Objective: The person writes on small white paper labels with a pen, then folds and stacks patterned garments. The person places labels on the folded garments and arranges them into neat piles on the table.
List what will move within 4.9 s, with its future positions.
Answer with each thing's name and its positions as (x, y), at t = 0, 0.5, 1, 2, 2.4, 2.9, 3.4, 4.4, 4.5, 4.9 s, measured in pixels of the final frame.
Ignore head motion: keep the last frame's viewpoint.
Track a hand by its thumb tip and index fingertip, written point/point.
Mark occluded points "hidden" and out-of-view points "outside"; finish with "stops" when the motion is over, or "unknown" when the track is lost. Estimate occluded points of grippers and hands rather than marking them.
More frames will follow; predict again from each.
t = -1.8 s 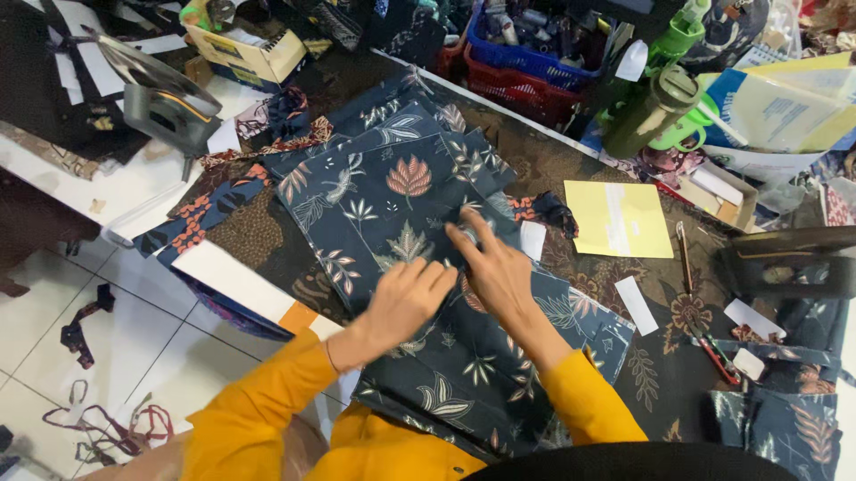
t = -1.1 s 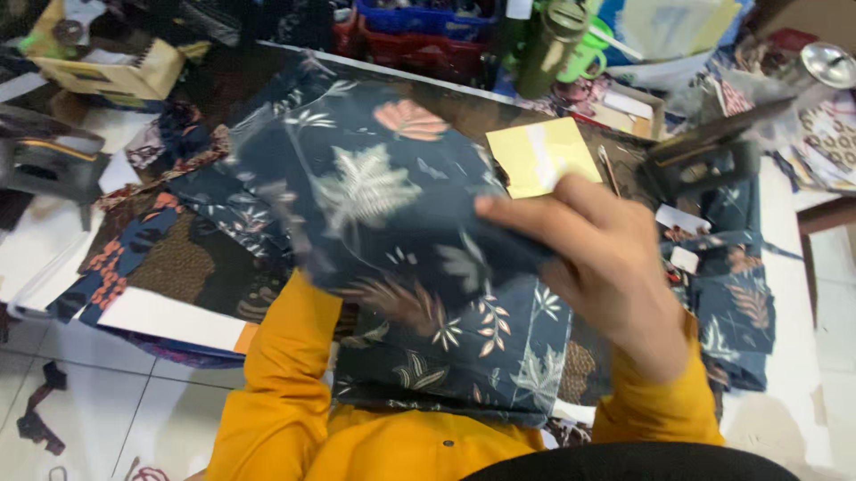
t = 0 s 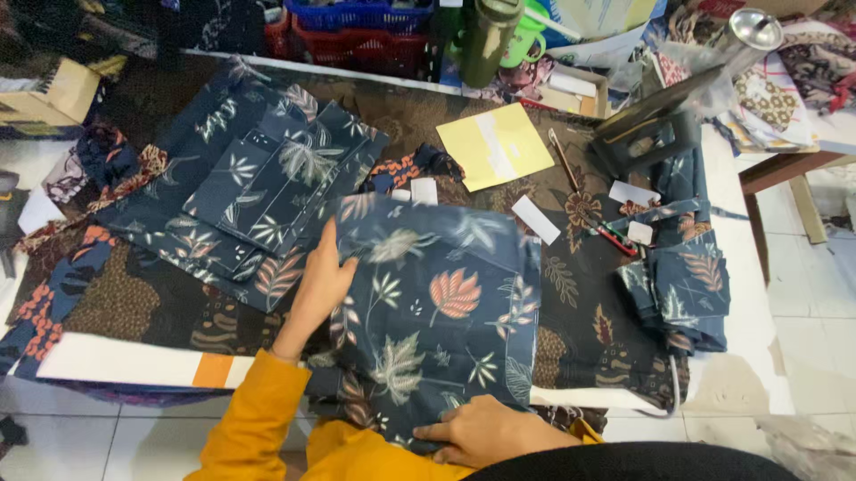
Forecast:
tiny white sticker label: hidden hidden hidden hidden hidden (484, 253) (450, 300) hidden hidden hidden
left hand: (356, 257)/(344, 216) (439, 272)/(454, 247) (450, 271)/(449, 249) (440, 283)/(434, 269) (447, 303)/(443, 293) (446, 275)/(442, 253) (447, 272)/(445, 264) (421, 324)/(423, 318) (421, 311)/(424, 302) (425, 440)/(413, 415)
right hand: (436, 465)/(420, 432) (484, 155)/(487, 149) (489, 162)/(490, 153) (494, 171)/(495, 161) (494, 169)/(495, 166) (471, 263)/(472, 258) (501, 177)/(501, 169) (457, 277)/(461, 265) (463, 261)/(471, 253) (491, 428)/(494, 421)

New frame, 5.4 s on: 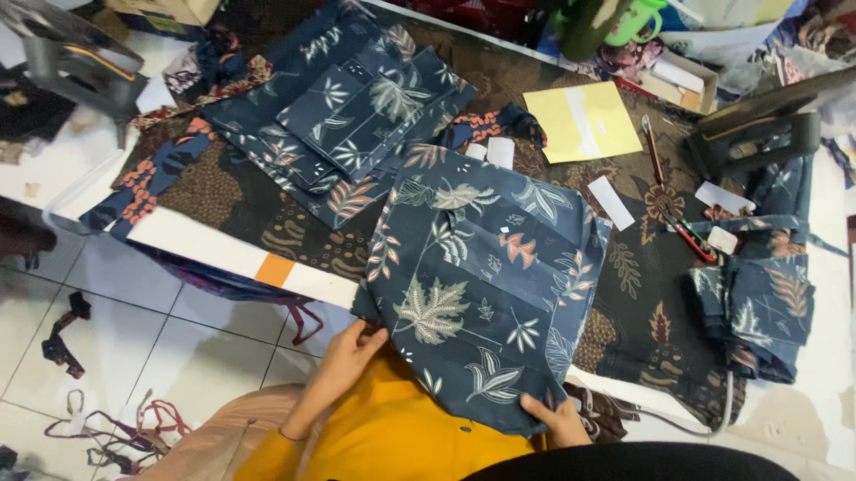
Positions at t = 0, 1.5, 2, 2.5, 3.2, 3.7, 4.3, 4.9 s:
large navy leaf-print garment panels: (479, 287) (607, 95) (525, 225) (473, 267) (476, 264) (474, 277) stops
narrow navy leaf-print fabric pieces: (377, 116) (377, 116) (377, 116) (377, 116) (382, 133) (484, 255) (482, 255) (479, 259)
left hand: (386, 331)/(379, 336) outside (356, 249)/(385, 227) (401, 198)/(398, 191) (370, 149)/(357, 124) (478, 262)/(498, 230) (467, 292)/(470, 264) (443, 301)/(464, 279)
right hand: (525, 396)/(523, 387) (806, 73)/(827, 49) (701, 339)/(692, 314) (579, 277)/(587, 260) (575, 226)/(575, 214) (569, 180)/(571, 176) (570, 183)/(576, 175) (575, 182)/(582, 167)

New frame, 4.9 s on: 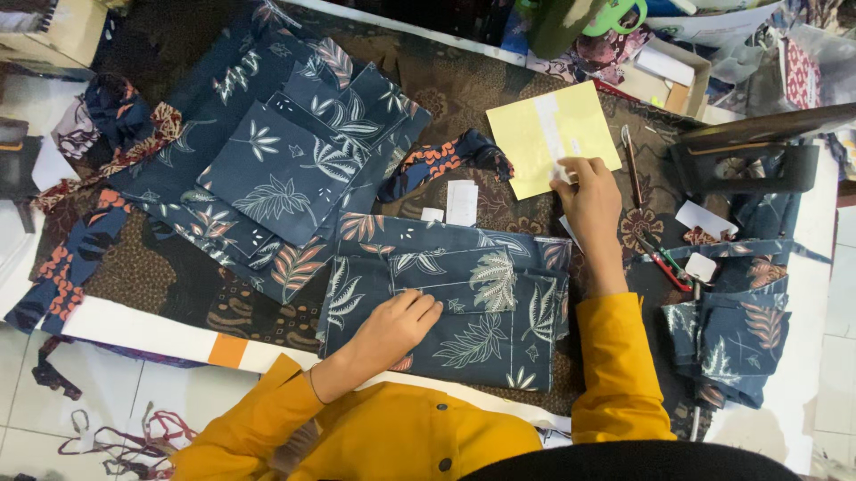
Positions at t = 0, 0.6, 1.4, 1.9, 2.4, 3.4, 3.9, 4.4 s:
narrow navy leaf-print fabric pieces: (452, 281) (452, 281) (452, 285) (456, 283) (454, 285) (455, 282) (459, 277) (457, 261)
tiny white sticker label: (562, 175) (517, 230) (458, 304) (457, 303) hidden hidden hidden hidden
left hand: (419, 326)/(438, 304) (442, 317)/(445, 307) (434, 322)/(440, 309) (439, 316)/(436, 314) (432, 299)/(434, 293) (426, 319)/(430, 307) (437, 297)/(428, 296) (427, 291)/(420, 278)
right hand: (552, 183)/(560, 166) (525, 230)/(529, 227) (460, 296)/(478, 292) (554, 186)/(560, 180) (555, 185)/(559, 180) (568, 185)/(572, 179) (563, 189)/(571, 187) (535, 258)/(533, 255)

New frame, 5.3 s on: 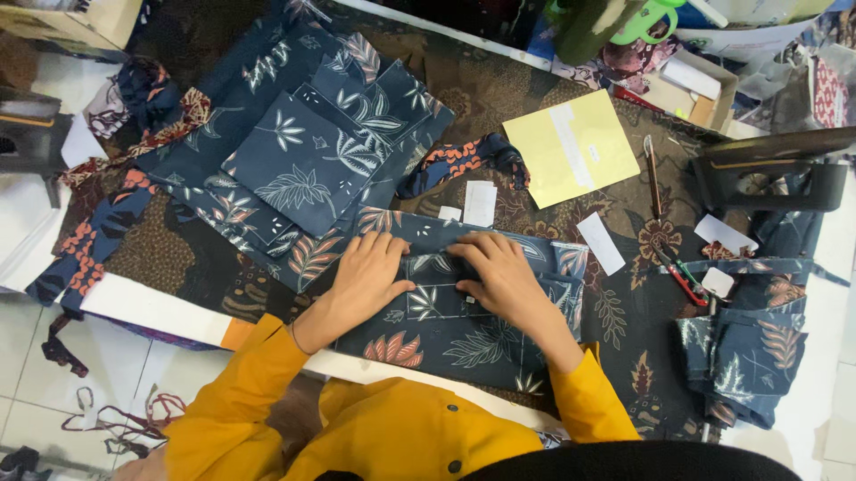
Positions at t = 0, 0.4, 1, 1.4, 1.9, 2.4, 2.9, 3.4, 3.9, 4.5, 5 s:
large navy leaf-print garment panels: (461, 314) (458, 312) (463, 303) (459, 302) (460, 343) (456, 327) stops
narrow navy leaf-print fabric pieces: (448, 285) (450, 291) (754, 295) (707, 299) (625, 281) (447, 319) (463, 334) stops
square navy leaf-print pocket piece: (302, 163) (302, 163) (302, 163) (302, 163) (302, 163) (302, 163) (302, 163) (313, 156) (316, 152) (362, 243) (368, 248)
tiny white sticker label: hidden hidden (717, 311) (678, 312) (627, 290) (547, 304) (478, 316) hidden hidden hidden hidden
left hand: (409, 284)/(404, 253) (389, 290)/(406, 268) (409, 293)/(413, 284) (429, 274)/(430, 245) (399, 445)/(423, 436) (418, 401)/(434, 390) (365, 253)/(377, 232) (299, 196)/(312, 185) (275, 101)/(281, 96) (341, 218)/(353, 204) (345, 230)/(358, 217)
right hand: (459, 287)/(451, 250) (457, 278)/(448, 269) (793, 269)/(780, 266) (746, 269)/(731, 267) (662, 235)/(659, 239) (451, 304)/(444, 266) (463, 426)/(442, 399) (444, 354)/(439, 345) (465, 290)/(479, 256) (450, 325)/(465, 310) (461, 338)/(470, 322)

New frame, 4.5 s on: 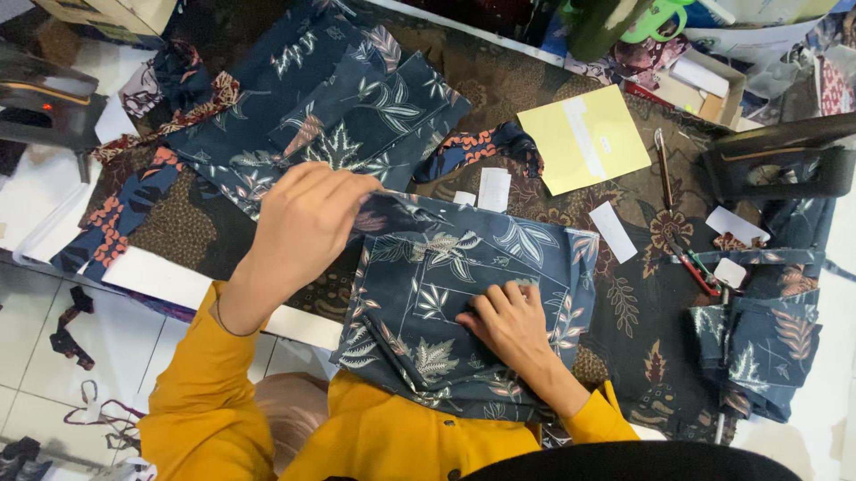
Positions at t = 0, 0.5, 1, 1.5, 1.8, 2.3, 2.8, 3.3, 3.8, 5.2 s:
narrow navy leaf-print fabric pieces: (475, 310) (475, 310) (475, 310) (475, 310) (475, 310) (475, 310) (475, 310) (475, 310) (478, 312) (619, 279)
square navy leaf-print pocket piece: (381, 216) (386, 225) (384, 226) (406, 235) (386, 276) (386, 276) (386, 276) (388, 279) (393, 280) (464, 298)
tiny white sticker label: hidden hidden hidden hidden hidden (487, 296) (480, 292) hidden hidden (606, 297)
left hand: (359, 198)/(372, 183) (362, 210)/(376, 197) (357, 210)/(371, 195) (368, 235)/(387, 220) (451, 330)/(449, 302) (476, 298)/(482, 291) (474, 297)/(478, 300) (437, 347)/(439, 307) (404, 331)/(418, 306) (459, 350)/(465, 334)
right hand: (459, 317)/(475, 303) (470, 330)/(479, 314) (479, 322)/(482, 315) (494, 302)/(487, 303) (520, 280)/(497, 288) (505, 303)/(498, 281) (494, 300)/(492, 282) (483, 322)/(484, 316) (477, 323)/(505, 298) (643, 290)/(658, 287)

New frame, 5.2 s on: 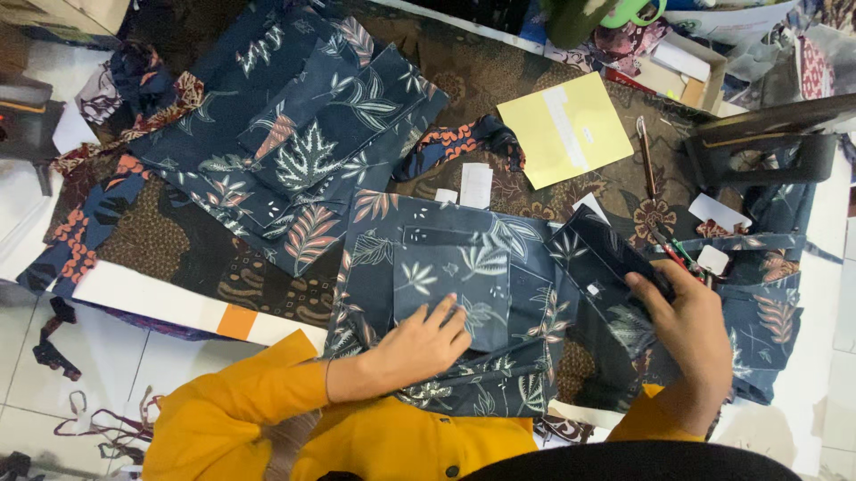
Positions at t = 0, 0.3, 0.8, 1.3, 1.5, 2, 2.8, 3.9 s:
narrow navy leaf-print fabric pieces: (605, 271) (567, 273) (490, 275) (493, 303) (467, 303) (464, 296) stops
square navy leaf-print pocket piece: (452, 294) (448, 321) (440, 303) (447, 288) hidden hidden hidden hidden
small folded navy fabric piece with pink leaf: (765, 327) (765, 327) (765, 327) (765, 327) (765, 327) (765, 327) (765, 327) (749, 307)
tiny white sticker label: (593, 289) (560, 282) (485, 297) (506, 326) (473, 317) (468, 316) (458, 312) (458, 312)
left hand: (449, 347)/(454, 330) (442, 331)/(458, 321) (456, 309)/(455, 295) (444, 267)/(456, 243) (387, 218)/(389, 200) (336, 166)/(309, 132) (264, 176)/(229, 148) (561, 280)/(590, 271)
right hand: (630, 279)/(644, 275) (604, 267)/(601, 258) (511, 265)/(503, 261) (534, 281)/(527, 272) (480, 286)/(489, 256) (447, 336)/(438, 271) (632, 290)/(651, 282) (650, 309)/(686, 293)

